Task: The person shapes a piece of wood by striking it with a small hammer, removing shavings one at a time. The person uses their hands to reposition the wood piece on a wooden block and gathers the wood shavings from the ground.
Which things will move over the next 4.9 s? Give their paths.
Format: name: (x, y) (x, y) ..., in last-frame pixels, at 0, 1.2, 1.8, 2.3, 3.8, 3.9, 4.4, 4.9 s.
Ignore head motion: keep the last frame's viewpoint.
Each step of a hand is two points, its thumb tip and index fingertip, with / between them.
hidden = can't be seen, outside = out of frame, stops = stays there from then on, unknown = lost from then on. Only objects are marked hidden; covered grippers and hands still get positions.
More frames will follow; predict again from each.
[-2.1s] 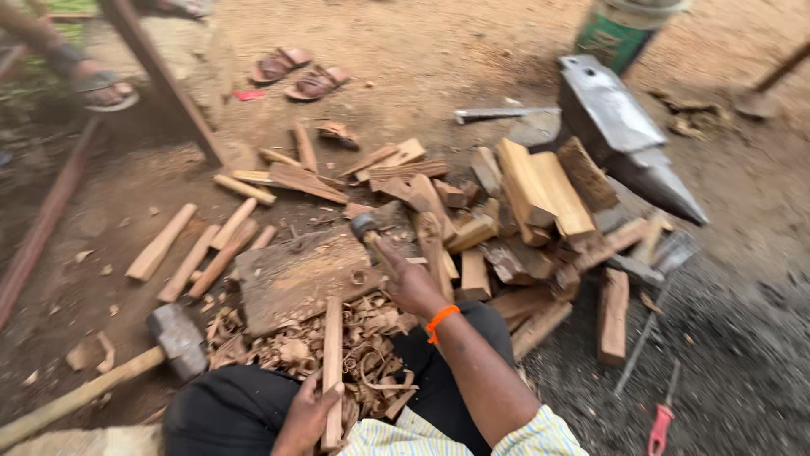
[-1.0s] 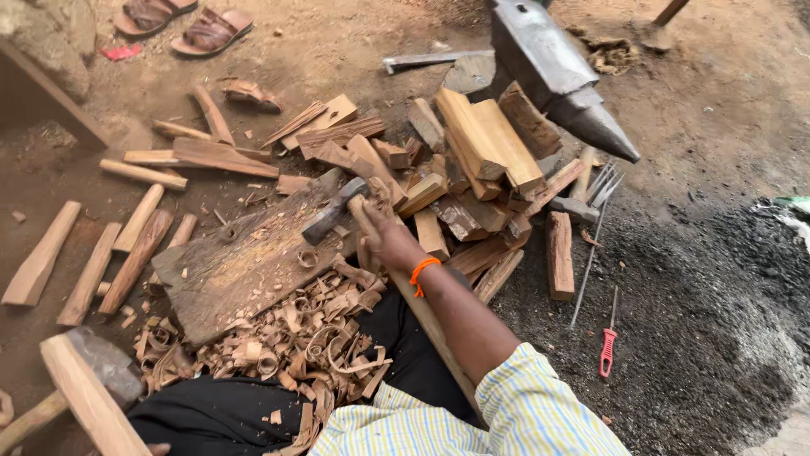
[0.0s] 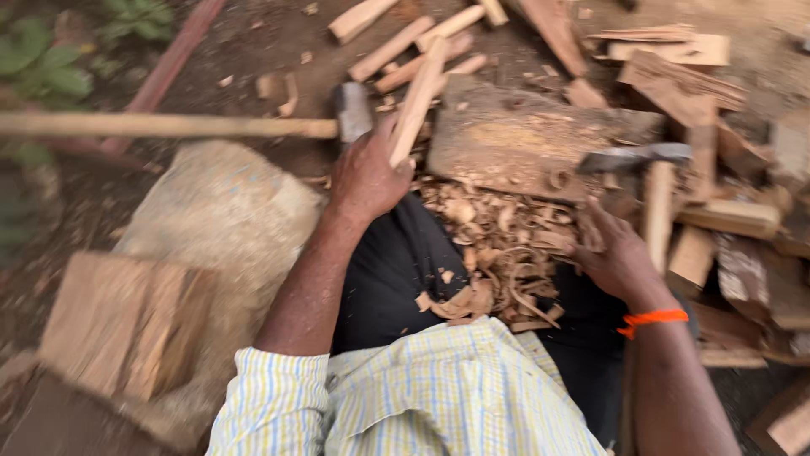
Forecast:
small adze-like hammer: (657, 228) (638, 192) (634, 183) (634, 179) (638, 183) (640, 182) (641, 177) (646, 170)
long squared wood piece: (419, 101) (255, 187) stops
long-handled sledgehammer: (253, 127) (263, 112) (246, 101) (258, 108) stops
pale tapered wooden handle: (362, 15) (362, 15) (362, 15) (362, 15) outside (379, 2) (377, 25) (375, 49)
pinkish wooden handle: (391, 48) (391, 48) (391, 48) (386, 35) (378, 65) stops
short pale wooden handle: (451, 27) (451, 27) (451, 27) (442, 13) (399, 65) stops
dark reddish wooden handle: (424, 62) (424, 62) (424, 62) (426, 46) (391, 107) stops
yellowish wooden handle: (494, 10) (494, 10) (494, 10) (494, 10) (494, 10) (494, 10) (494, 10) outside
left hand: (403, 168)/(385, 115) (379, 95)/(366, 59) (339, 101)/(312, 70) (397, 76)/(399, 26) (351, 34)/(353, 3) (352, 42)/(352, 21) (395, 38)/(400, 20) (456, 13)/(468, 3)
right hand: (571, 248)/(594, 197) (600, 217)/(635, 167) (595, 211)/(631, 167) (593, 209)/(628, 164) (595, 216)/(628, 173) (596, 216)/(629, 174) (596, 210)/(631, 167) (604, 206)/(633, 160)

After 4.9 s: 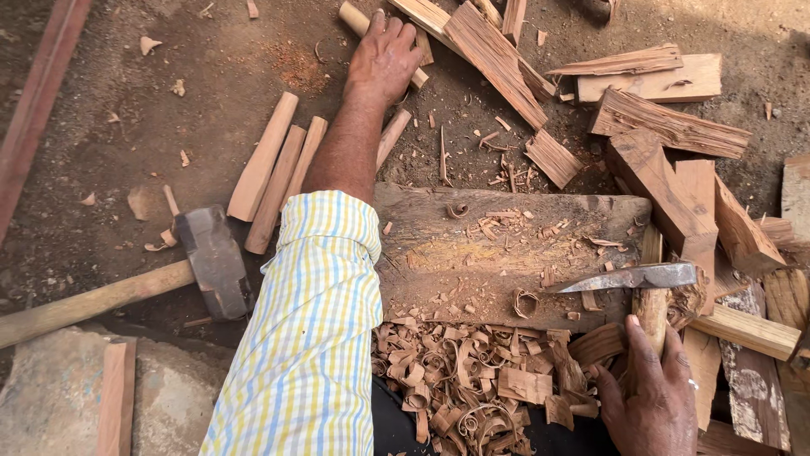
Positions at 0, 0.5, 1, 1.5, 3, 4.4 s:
small adze-like hammer: (649, 336) (647, 341) (650, 339) (646, 334) (632, 337) (632, 337)
dark reddish wooden handle: (319, 208) (319, 208) (319, 208) (337, 174) (332, 244) (332, 244)
slim light-brown wooden handle: (390, 139) (390, 139) (390, 139) (392, 149) (346, 262) (346, 262)
yellowish wooden handle: (382, 44) (357, 156) (283, 216) (284, 231) stops
bunch of curly wood shavings: (456, 370) (456, 370) (456, 370) (456, 370) (469, 361) (474, 337)
left hand: (390, 69)/(405, 52) (357, 121)/(364, 105) (281, 219)/(285, 195) (359, 186)/(361, 173) (464, 450)/(457, 363) (464, 413)/(469, 340)
right hand: (594, 377)/(631, 322) (593, 384)/(633, 333) (599, 383)/(640, 333) (600, 384)/(642, 333) (500, 404)/(546, 343) (472, 424)/(497, 355)

